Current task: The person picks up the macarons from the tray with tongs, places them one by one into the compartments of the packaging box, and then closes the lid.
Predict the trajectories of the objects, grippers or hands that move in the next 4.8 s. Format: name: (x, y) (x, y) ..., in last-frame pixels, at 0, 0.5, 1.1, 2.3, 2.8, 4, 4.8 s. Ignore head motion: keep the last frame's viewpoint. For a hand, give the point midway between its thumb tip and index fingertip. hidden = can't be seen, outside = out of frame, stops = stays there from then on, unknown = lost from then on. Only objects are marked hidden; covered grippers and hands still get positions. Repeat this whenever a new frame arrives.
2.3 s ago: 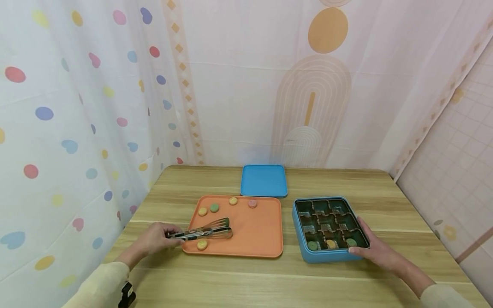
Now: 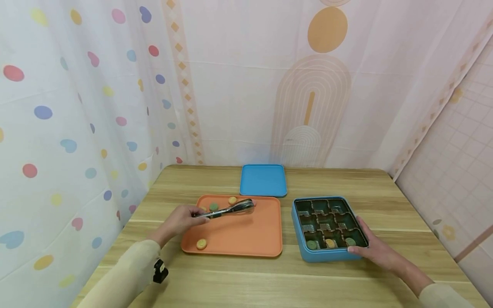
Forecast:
metal tongs: (223, 211) (242, 203) (269, 203) (283, 208) (278, 205) (235, 202) (195, 217)
green macaron: (250, 207) (267, 200) (295, 202) (309, 227) stops
left hand: (197, 220) (216, 210) (242, 209) (255, 214) (251, 212) (210, 209) (171, 222)

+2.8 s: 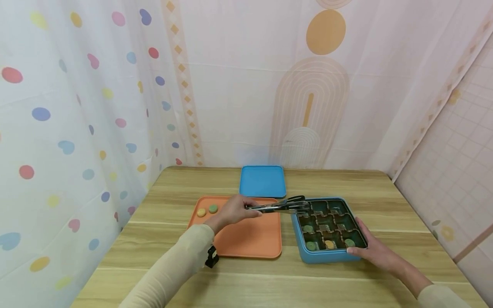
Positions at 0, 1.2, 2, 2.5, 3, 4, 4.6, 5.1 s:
metal tongs: (277, 206) (234, 203) (194, 218) (173, 235) (169, 242) (179, 229) (204, 212) (228, 203)
yellow macaron: (201, 245) (201, 245) (201, 245) (201, 245) (201, 245) (204, 222) (230, 205) (252, 197)
left hand: (250, 213) (209, 210) (170, 223) (147, 237) (143, 245) (150, 238) (178, 222) (202, 212)

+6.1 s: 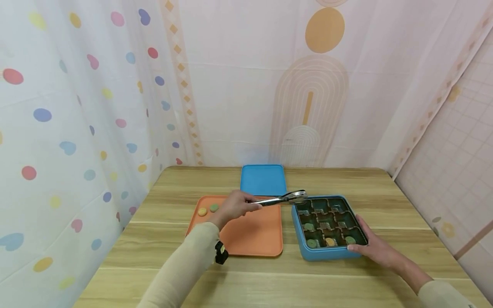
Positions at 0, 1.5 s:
metal tongs: (277, 200) (298, 206)
yellow macaron: (301, 198) (325, 225)
left hand: (249, 207) (269, 212)

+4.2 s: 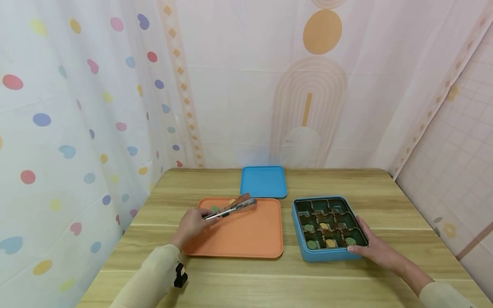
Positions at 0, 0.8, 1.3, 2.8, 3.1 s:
metal tongs: (230, 210) (229, 212) (230, 210) (274, 199) (287, 200)
pink macaron: (252, 205) (252, 205) (252, 202) (298, 193) (312, 194)
left hand: (207, 219) (208, 220) (207, 219) (250, 208) (263, 209)

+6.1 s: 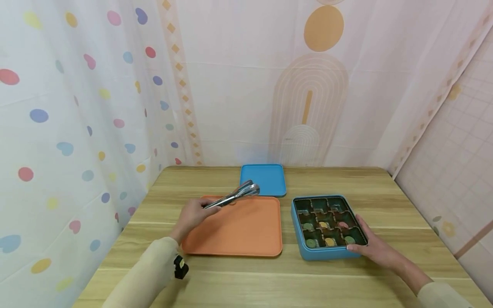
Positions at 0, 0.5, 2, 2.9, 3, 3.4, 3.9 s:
metal tongs: (231, 197) (211, 203) (210, 208) (210, 207) (210, 206) (215, 203) (229, 198)
yellow macaron: (232, 202) (232, 202) (232, 202) (231, 198) (232, 197) (236, 193) (251, 188)
left hand: (209, 208) (189, 213) (188, 217) (187, 217) (188, 217) (192, 214) (207, 208)

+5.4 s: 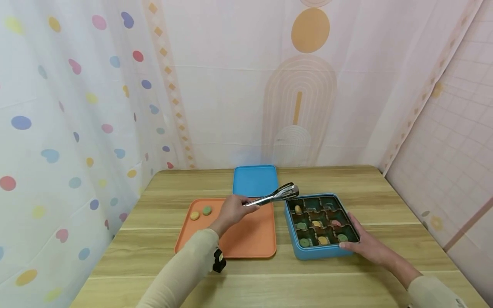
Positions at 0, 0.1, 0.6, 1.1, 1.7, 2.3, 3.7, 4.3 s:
metal tongs: (270, 198) (270, 198) (260, 194) (231, 193) (191, 205) (178, 214) (181, 219) (185, 217)
left hand: (246, 208) (245, 207) (233, 206) (208, 203) (169, 216) (155, 225) (159, 229) (163, 228)

